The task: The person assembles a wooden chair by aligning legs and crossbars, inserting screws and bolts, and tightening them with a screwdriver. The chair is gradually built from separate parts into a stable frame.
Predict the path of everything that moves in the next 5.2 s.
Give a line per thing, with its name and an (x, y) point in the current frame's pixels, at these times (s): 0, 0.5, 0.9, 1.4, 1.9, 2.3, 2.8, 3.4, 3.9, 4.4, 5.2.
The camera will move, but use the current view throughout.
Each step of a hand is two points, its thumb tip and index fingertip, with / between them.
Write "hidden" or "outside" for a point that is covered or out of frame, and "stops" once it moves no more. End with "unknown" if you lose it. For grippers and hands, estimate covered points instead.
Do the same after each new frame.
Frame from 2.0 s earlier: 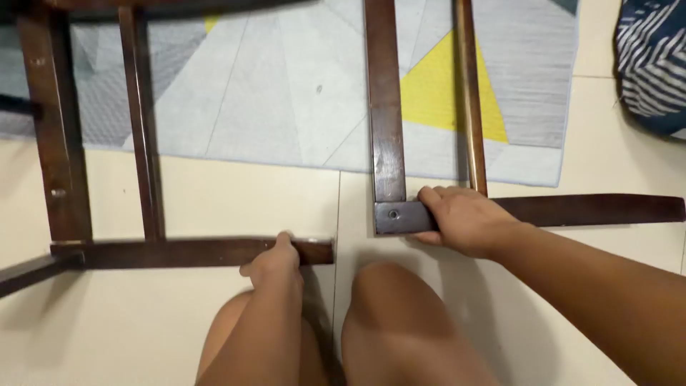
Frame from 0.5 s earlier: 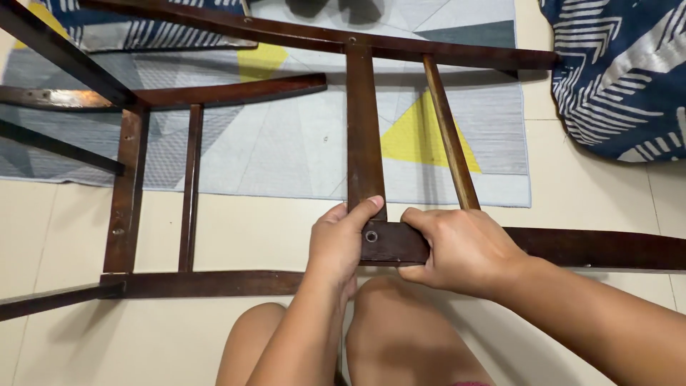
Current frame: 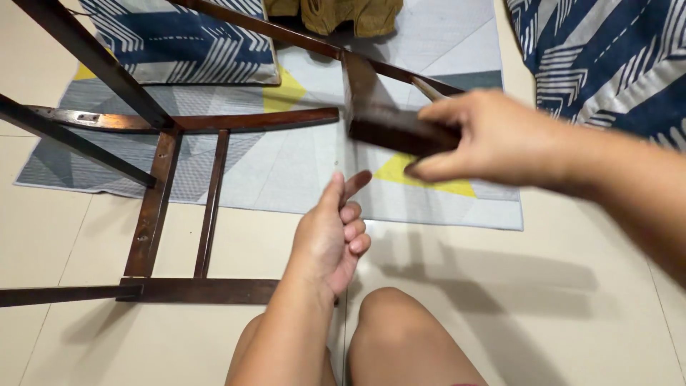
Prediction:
dark wooden chair side frame with round rung: (367, 91) (368, 8) (364, 9) (359, 127) (361, 128) (234, 73) outside (15, 62) outside (9, 10) outside
left hand: (335, 177)/(363, 180) (328, 236)/(337, 220) (331, 218)/(348, 210) (362, 146)/(375, 168) (371, 224)/(373, 207) (243, 227)/(260, 184) outside outside outside outside (17, 248)/outside
right hand: (419, 176)/(427, 150) (465, 80)/(447, 56) (456, 115)/(437, 73) (411, 246)/(397, 187) (392, 276)/(390, 221) outside (84, 13)/(88, 12) outside outside outside/(6, 12) (20, 15)/(47, 25)

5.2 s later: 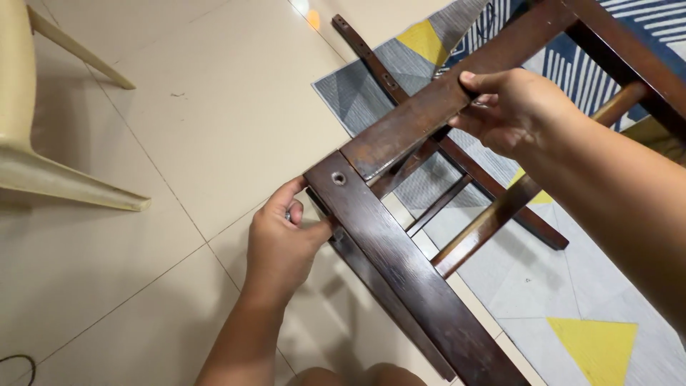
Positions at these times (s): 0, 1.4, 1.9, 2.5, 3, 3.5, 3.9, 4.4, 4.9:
dark wooden chair side frame with round rung: (456, 91) (445, 93) (443, 89) (444, 85) (452, 76) (437, 80) (445, 79) (441, 86) (434, 89)
handful of metal bolts: (289, 214) (308, 222) (300, 223) (298, 208) (292, 207) (286, 206) (281, 205) hidden hidden
left hand: (334, 220)/(316, 178) (335, 216)/(328, 170) (327, 217)/(326, 176) (323, 192)/(320, 167) (280, 160)/(315, 172) (296, 154)/(304, 176) (320, 199)/(319, 181) (301, 171)/(321, 178) (314, 175)/(312, 191)
right hand: (466, 71)/(464, 81) (460, 70)/(459, 73) (459, 65)/(463, 75) (460, 65)/(463, 75) (459, 61)/(461, 70) (462, 55)/(460, 66) (463, 56)/(460, 68) (458, 65)/(460, 75) (456, 61)/(453, 76)

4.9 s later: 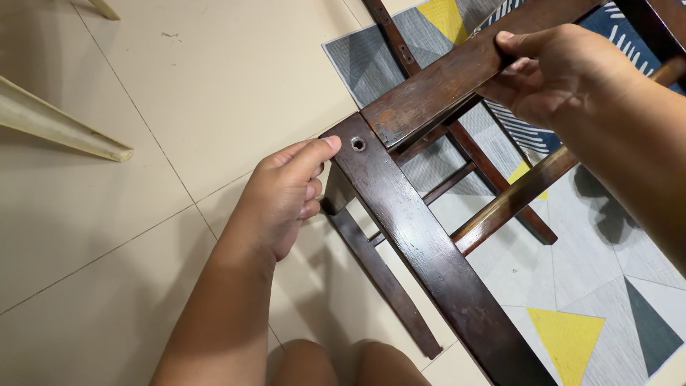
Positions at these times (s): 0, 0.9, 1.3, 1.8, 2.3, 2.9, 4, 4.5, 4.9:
dark wooden chair side frame with round rung: (480, 59) (480, 58) (483, 62) (485, 64) (482, 68) (501, 43) (474, 50) (487, 47) (493, 47)
left hand: (333, 140)/(326, 158) (335, 149)/(338, 140) (325, 143)/(328, 134) (368, 183)/(360, 199) (352, 158)/(317, 140) (467, 107)/(444, 75) (468, 94)/(457, 60) (485, 88)/(464, 42) (501, 82)/(484, 62)
right hand: (507, 32)/(496, 50) (507, 37)/(501, 53) (503, 42)/(498, 57) (503, 42)/(499, 56) (495, 44)/(495, 60) (490, 44)/(479, 52) (493, 36)/(491, 47) (522, 29)/(490, 50) (530, 30)/(490, 52)

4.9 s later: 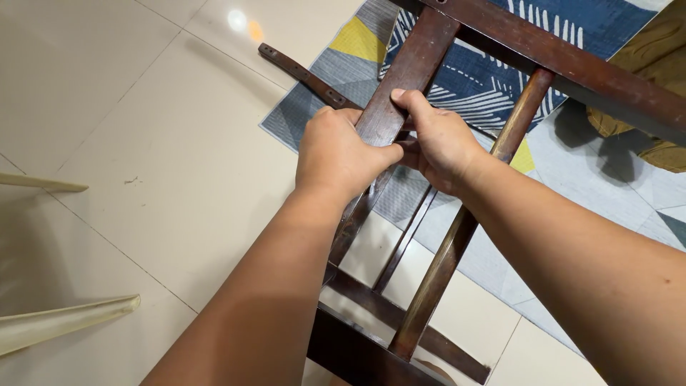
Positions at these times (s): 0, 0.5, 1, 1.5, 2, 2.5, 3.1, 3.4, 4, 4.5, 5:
dark wooden chair side frame with round rung: (381, 120) (380, 123) (382, 123) (386, 125) (386, 125) (384, 126) (380, 130) (383, 128) (379, 134) (379, 139) (369, 138)
left hand: (400, 152)/(380, 135) (400, 152)/(380, 137) (407, 151)/(384, 134) (404, 151)/(382, 131) (403, 155)/(384, 139) (404, 154)/(391, 140) (394, 166)/(371, 160) (391, 174)/(370, 156) (386, 180)/(369, 159) (393, 174)/(365, 157) (379, 174)/(357, 158)
right hand: (402, 93)/(385, 115) (387, 94)/(386, 122) (387, 99)/(386, 113) (390, 95)/(383, 102) (392, 94)/(390, 95) (389, 95)/(391, 100) (407, 92)/(389, 101) (404, 141)/(391, 117) (391, 118)/(364, 132) (389, 126)/(368, 142) (412, 78)/(376, 116)

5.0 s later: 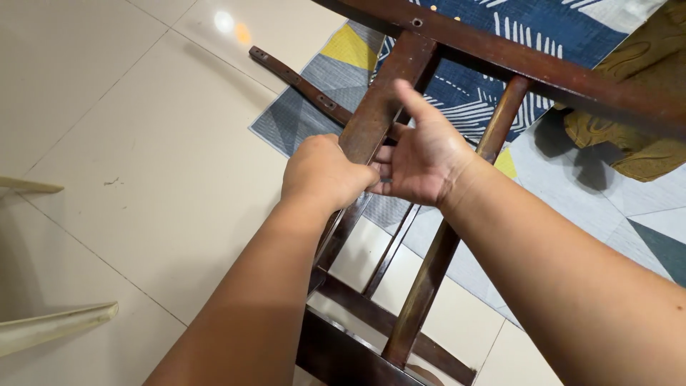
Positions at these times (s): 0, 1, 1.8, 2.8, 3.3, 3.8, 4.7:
dark wooden chair side frame with round rung: (359, 145) (361, 155) (365, 155) (371, 146) (363, 141) (371, 131) (369, 143)
left hand: (367, 179)/(347, 163) (284, 234)/(268, 289) (231, 212)/(266, 203) (356, 206)/(334, 172) (352, 198)/(333, 171) (355, 202)/(336, 177) (350, 210)/(332, 184)
right hand: (402, 89)/(366, 123) (360, 116)/(358, 128) (366, 113)/(365, 126) (411, 88)/(424, 121) (437, 76)/(448, 6) (439, 62)/(425, 12) (445, 65)/(440, 12)

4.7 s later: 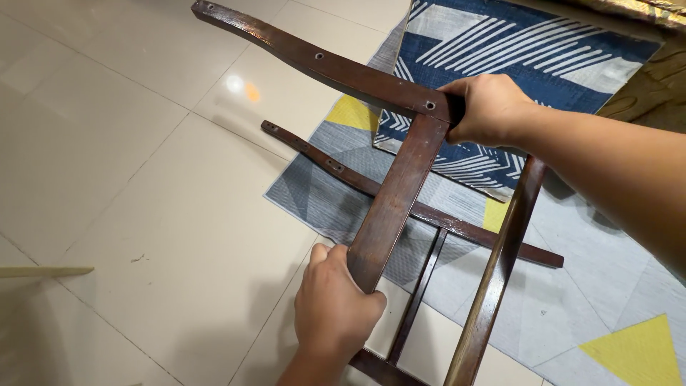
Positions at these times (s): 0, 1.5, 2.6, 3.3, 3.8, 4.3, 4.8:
left hand: (373, 300)/(353, 272) (382, 154)/(392, 152) (413, 141)/(414, 137) (408, 144)/(410, 130) (420, 145)/(413, 132) (413, 142)/(414, 138) (402, 139)/(409, 135)
right hand: (451, 143)/(442, 96) (459, 142)/(452, 113) (454, 144)/(448, 117) (443, 146)/(448, 119) (446, 149)/(441, 120) (443, 158)/(445, 122) (443, 157)/(447, 126)

